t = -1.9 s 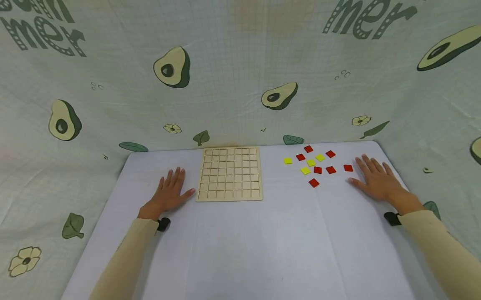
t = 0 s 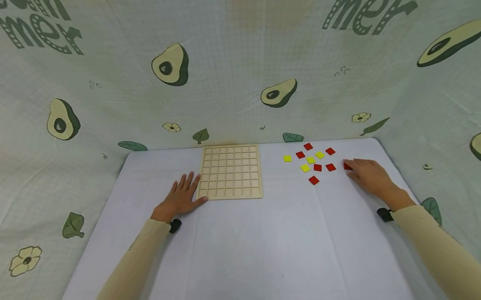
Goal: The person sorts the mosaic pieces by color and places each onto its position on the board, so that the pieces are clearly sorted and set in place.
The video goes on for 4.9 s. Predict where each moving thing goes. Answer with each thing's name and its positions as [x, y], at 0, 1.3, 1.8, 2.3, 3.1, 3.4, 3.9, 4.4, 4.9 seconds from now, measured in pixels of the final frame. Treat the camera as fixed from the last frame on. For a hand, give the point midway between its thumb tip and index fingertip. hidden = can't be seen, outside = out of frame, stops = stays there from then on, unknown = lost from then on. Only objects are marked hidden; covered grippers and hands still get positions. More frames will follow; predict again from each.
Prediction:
red square mosaic tile: [347, 167] [337, 165] [317, 162] [296, 164] [262, 169] [251, 168] [231, 166] [217, 168] [206, 169]
right hand: [352, 170] [345, 167] [324, 164] [300, 166] [263, 170] [251, 169] [230, 167] [215, 169] [204, 171]

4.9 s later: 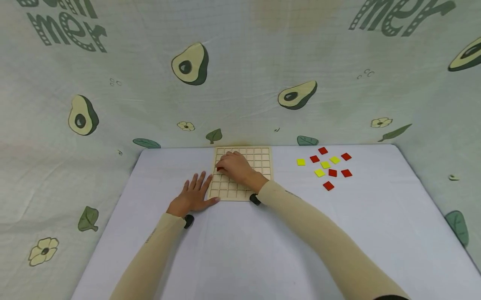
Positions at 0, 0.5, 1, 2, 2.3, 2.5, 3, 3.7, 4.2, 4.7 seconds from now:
right hand: [217, 171] [214, 172] [215, 173] [215, 172] [217, 173] [219, 174] [237, 173] [280, 178] [312, 182] [329, 187]

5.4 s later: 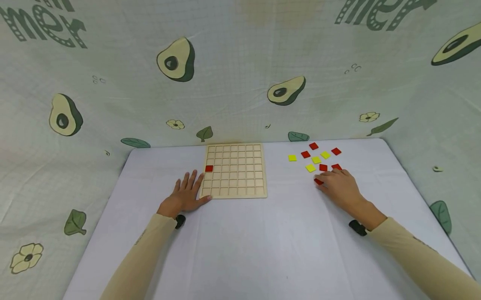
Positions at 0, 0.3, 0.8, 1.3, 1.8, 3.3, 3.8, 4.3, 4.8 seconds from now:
red square mosaic tile: [319, 182] [318, 182] [316, 184] [309, 181] [288, 175] [236, 172] [223, 168] [218, 168] [217, 167]
right hand: [321, 185] [320, 185] [319, 188] [313, 184] [290, 177] [235, 173] [222, 169] [215, 168] [214, 169]

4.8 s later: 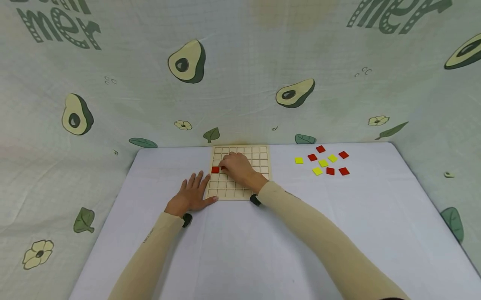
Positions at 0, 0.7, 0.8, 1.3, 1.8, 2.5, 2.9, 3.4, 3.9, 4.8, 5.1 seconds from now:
right hand: [221, 170] [220, 171] [220, 171] [221, 172] [230, 173] [265, 178] [285, 180] [317, 178] [333, 174] stops

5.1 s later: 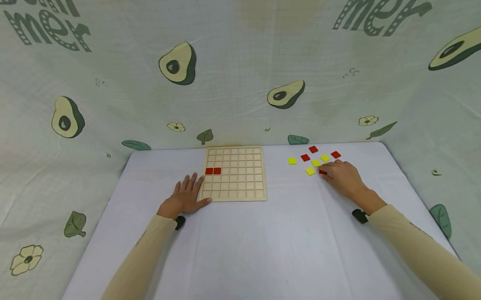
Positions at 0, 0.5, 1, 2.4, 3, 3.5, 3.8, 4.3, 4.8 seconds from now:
red square mosaic tile: [322, 172] [322, 173] [321, 174] [308, 168] [292, 165] [278, 163] [268, 163] [251, 166] [236, 169]
right hand: [326, 174] [324, 174] [324, 175] [312, 169] [295, 166] [278, 163] [268, 164] [251, 167] [235, 170]

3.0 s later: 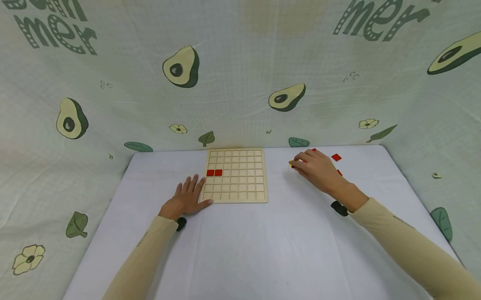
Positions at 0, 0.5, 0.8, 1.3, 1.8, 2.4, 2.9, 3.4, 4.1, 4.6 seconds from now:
red square mosaic tile: [293, 167] [279, 165] [269, 165] [252, 168] [237, 171] [227, 171] stops
right hand: [296, 168] [279, 165] [269, 166] [252, 168] [237, 172] [225, 173] [225, 173] [224, 173] [226, 175] [230, 178]

